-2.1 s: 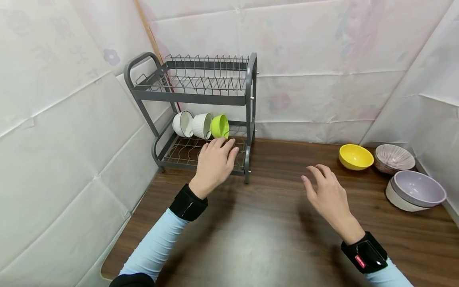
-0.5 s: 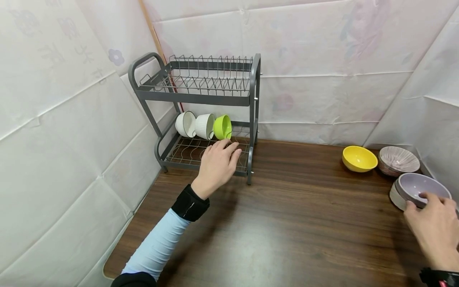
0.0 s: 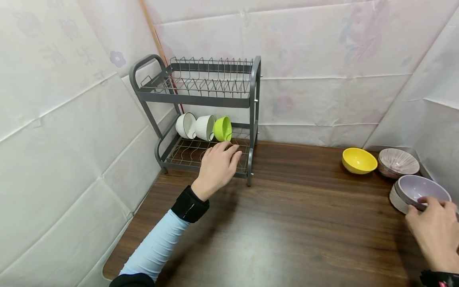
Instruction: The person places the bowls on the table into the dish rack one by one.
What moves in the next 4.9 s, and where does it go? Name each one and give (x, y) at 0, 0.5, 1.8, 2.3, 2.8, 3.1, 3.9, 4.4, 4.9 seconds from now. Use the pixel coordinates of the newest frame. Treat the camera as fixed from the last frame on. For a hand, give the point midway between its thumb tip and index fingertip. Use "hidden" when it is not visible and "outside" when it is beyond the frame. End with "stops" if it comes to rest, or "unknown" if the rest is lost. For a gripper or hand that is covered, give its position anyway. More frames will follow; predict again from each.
lavender bowl: (422, 191) (423, 191) (423, 191) (422, 185) (407, 177) (393, 174) (356, 169) (338, 168) (321, 168)
right hand: (414, 206) (417, 206) (416, 203) (414, 198) (400, 189) (389, 185) (353, 184) (336, 183) (321, 184)

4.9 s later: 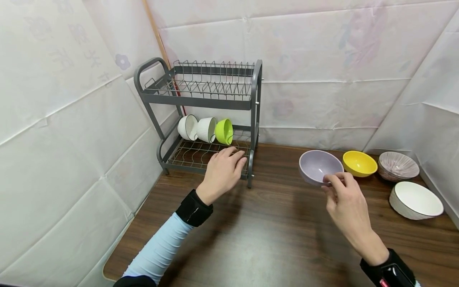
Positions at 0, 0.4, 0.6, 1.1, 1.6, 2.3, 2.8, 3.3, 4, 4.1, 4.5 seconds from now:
lavender bowl: (321, 168) (310, 169) (305, 170) (295, 170) (284, 171) (280, 171) (276, 171) (243, 158) (230, 138) (231, 136) (237, 131)
left hand: (239, 156) (240, 157) (241, 157) (259, 163) (262, 174) (261, 183) (258, 183) (231, 170) (220, 146) (221, 144) (225, 137)
right hand: (320, 185) (310, 186) (306, 187) (297, 187) (284, 188) (281, 188) (279, 188) (280, 188) (292, 188) stops

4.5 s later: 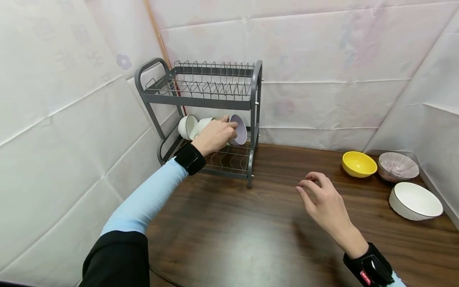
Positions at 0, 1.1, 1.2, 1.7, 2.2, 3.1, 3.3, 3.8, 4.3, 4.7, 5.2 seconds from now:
lavender bowl: (237, 131) (245, 138) (245, 139) (245, 140) (247, 142) (246, 141) (242, 134) stops
left hand: (225, 137) (240, 130) (240, 130) (238, 132) (242, 134) (241, 138) (241, 138) (223, 141) (218, 144) (221, 146) (221, 148)
right hand: (293, 190) (308, 192) (309, 192) (311, 192) (311, 193) (307, 193) (306, 193) (307, 187) (310, 186) (320, 185) (345, 183)

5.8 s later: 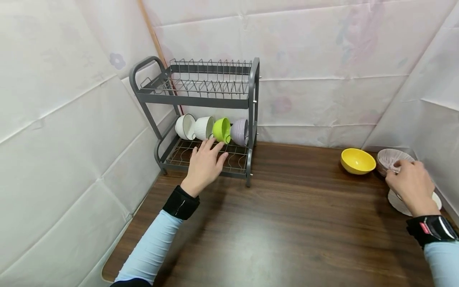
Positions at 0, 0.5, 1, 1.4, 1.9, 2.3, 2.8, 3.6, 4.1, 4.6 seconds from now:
pink striped bowl: (394, 161) (394, 162) (394, 162) (394, 162) (392, 163) (392, 163) (394, 163) (392, 154) (370, 149) (346, 150)
left hand: (219, 148) (219, 149) (218, 151) (219, 152) (221, 153) (222, 153) (221, 152) (223, 154) (225, 154) (228, 154)

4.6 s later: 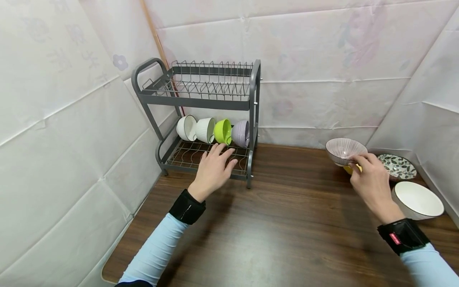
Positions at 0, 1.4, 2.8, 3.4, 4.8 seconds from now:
pink striped bowl: (346, 151) (284, 166) (269, 168) (226, 159) (184, 147)
left hand: (229, 155) (255, 170) (253, 179) (216, 167) (174, 151)
right hand: (348, 161) (288, 179) (273, 184) (274, 182) (289, 184)

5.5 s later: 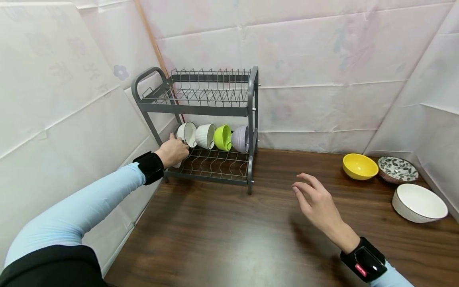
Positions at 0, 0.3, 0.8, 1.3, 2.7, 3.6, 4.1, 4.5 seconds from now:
left hand: (172, 155) (172, 155) (166, 157) (166, 156) (214, 149) (222, 157) stops
right hand: (288, 190) (288, 190) (288, 191) (290, 191) (310, 187) (342, 179) (351, 174) (355, 176)

